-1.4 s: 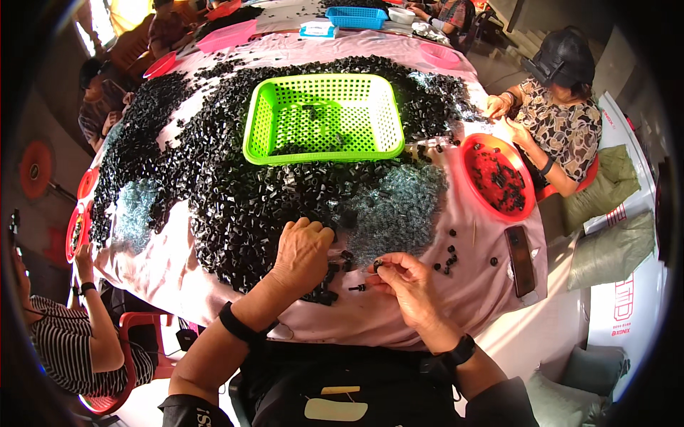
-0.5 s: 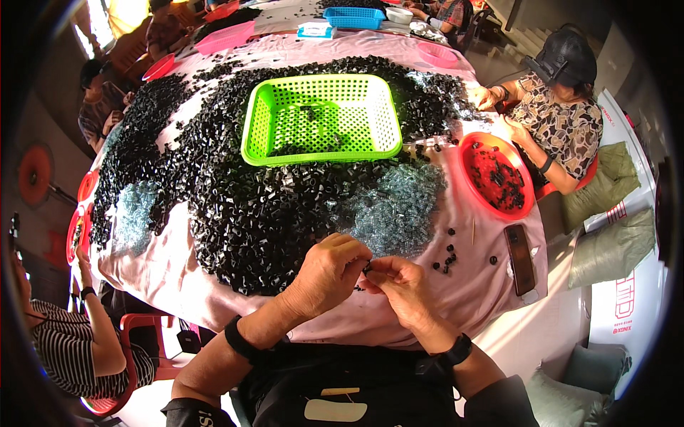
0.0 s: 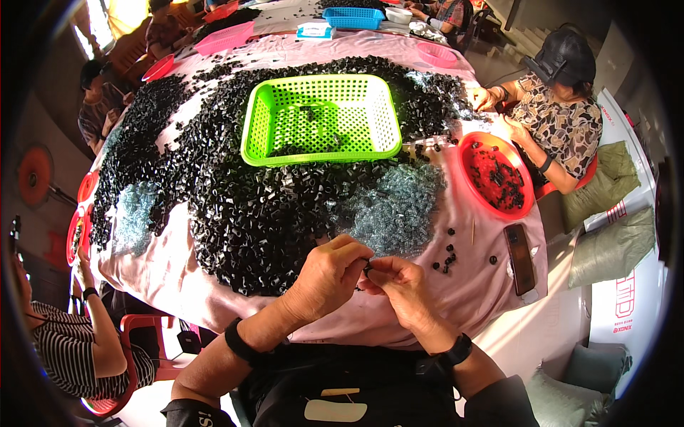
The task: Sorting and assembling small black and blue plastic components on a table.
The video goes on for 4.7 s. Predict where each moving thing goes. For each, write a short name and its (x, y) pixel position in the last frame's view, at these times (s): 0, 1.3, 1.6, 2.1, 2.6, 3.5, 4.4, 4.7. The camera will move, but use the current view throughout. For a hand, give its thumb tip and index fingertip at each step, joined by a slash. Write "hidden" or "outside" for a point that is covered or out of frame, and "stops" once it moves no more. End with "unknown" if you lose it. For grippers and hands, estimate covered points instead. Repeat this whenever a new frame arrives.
left hand: (359, 260)/(367, 254) (356, 259)/(364, 252) (358, 259)/(365, 252) (356, 260)/(364, 253) (360, 259)/(368, 253) (357, 264)/(364, 255) (366, 283)/(369, 254) (363, 280)/(366, 253)

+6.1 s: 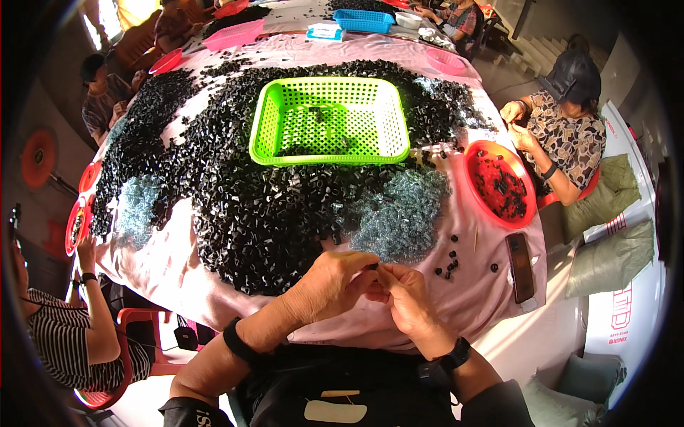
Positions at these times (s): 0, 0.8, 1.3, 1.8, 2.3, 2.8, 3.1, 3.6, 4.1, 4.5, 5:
small black plastic cap: (374, 267) (391, 262) (385, 263) (377, 265) (370, 268) stops
left hand: (370, 278)/(374, 261) (318, 231)/(319, 230) (318, 236)/(321, 233) (327, 247)/(327, 242) (355, 263)/(355, 256) (354, 277)/(363, 268) (358, 275)/(366, 267) (368, 279)/(377, 253) (368, 279)/(375, 257) (371, 280)/(376, 257) (369, 277)/(378, 250)
right hand: (380, 267)/(368, 267) (398, 261)/(387, 262) (392, 263)/(385, 259) (381, 268)/(376, 260) (374, 271)/(368, 262) (366, 275)/(363, 266) (367, 272)/(363, 264) (376, 265)/(367, 259) (373, 268)/(364, 263) (372, 265)/(364, 265) (377, 262)/(366, 263)

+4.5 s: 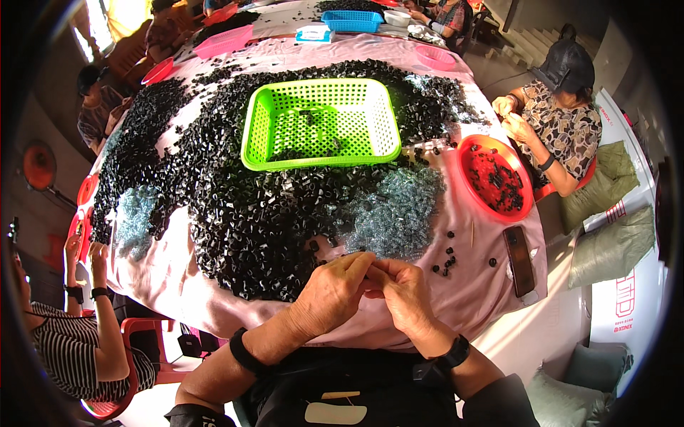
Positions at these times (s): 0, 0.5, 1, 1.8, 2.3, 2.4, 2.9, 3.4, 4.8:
left hand: (367, 282)/(371, 258) (365, 278)/(373, 251) (364, 281)/(370, 262) (373, 283)/(367, 267) (369, 286)/(361, 273) (370, 285)/(361, 271) (367, 286)/(361, 273) (362, 284)/(364, 260) (354, 254)/(356, 246)
right hand: (369, 267)/(361, 267) (373, 263)/(362, 264) (371, 263)/(362, 265) (377, 265)/(366, 266) (375, 268)/(361, 275) (376, 266)/(361, 272) (373, 269)/(360, 274) (375, 264)/(359, 272) (393, 265)/(382, 267)

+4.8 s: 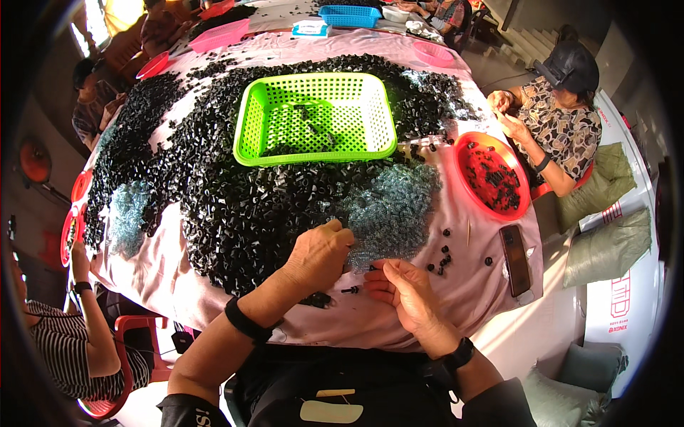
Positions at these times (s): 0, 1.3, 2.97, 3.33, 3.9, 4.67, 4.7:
left hand: (347, 251)/(349, 243) (329, 259)/(335, 255) (339, 283)/(348, 274) (340, 281)/(343, 273) (353, 254)/(352, 250) (351, 260)/(354, 251) (352, 261)/(356, 251)
right hand: (387, 263)/(375, 265) (374, 269)/(368, 260) (372, 261)/(368, 257) (383, 260)/(377, 256) (371, 269)/(371, 259) (377, 263)/(377, 258) (377, 262)/(379, 258)

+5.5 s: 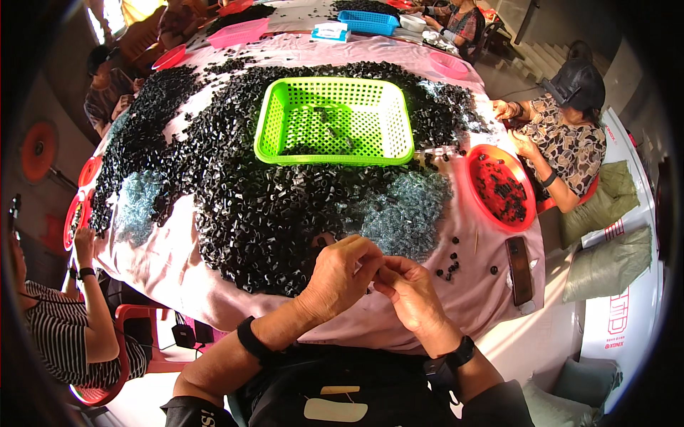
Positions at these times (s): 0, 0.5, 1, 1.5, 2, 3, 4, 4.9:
left hand: (377, 260)/(376, 259) (377, 265)/(380, 259) (376, 270)/(378, 265) (321, 233)/(323, 231) (321, 236)/(323, 233) (331, 234)/(334, 230) (337, 237)/(341, 233) (372, 272)/(376, 260)

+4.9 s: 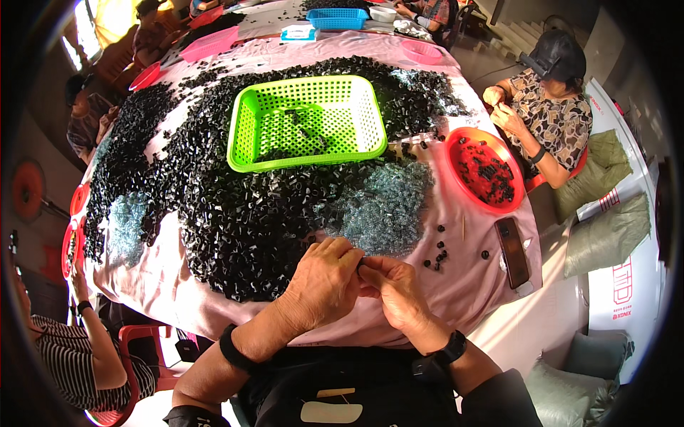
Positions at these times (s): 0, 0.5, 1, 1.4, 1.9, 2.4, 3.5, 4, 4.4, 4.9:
small black plastic cap: (360, 263) (352, 249) (343, 234) hidden hidden hidden hidden hidden hidden hidden
left hand: (355, 270)/(358, 258) (358, 281)/(361, 259) (343, 243)/(343, 219) (323, 237)/(325, 230) (330, 252)/(333, 245) (347, 258)/(351, 249) (343, 267)/(346, 262) (351, 267)/(351, 265) (355, 275)/(355, 271) (347, 265)/(353, 259)
right hand: (362, 267)/(355, 263) (361, 264)/(354, 262) (379, 257)/(365, 263) (377, 259)/(368, 263) (374, 259)/(369, 260) (373, 262)/(367, 253) (377, 268)/(374, 261) (369, 270)/(365, 265) stops

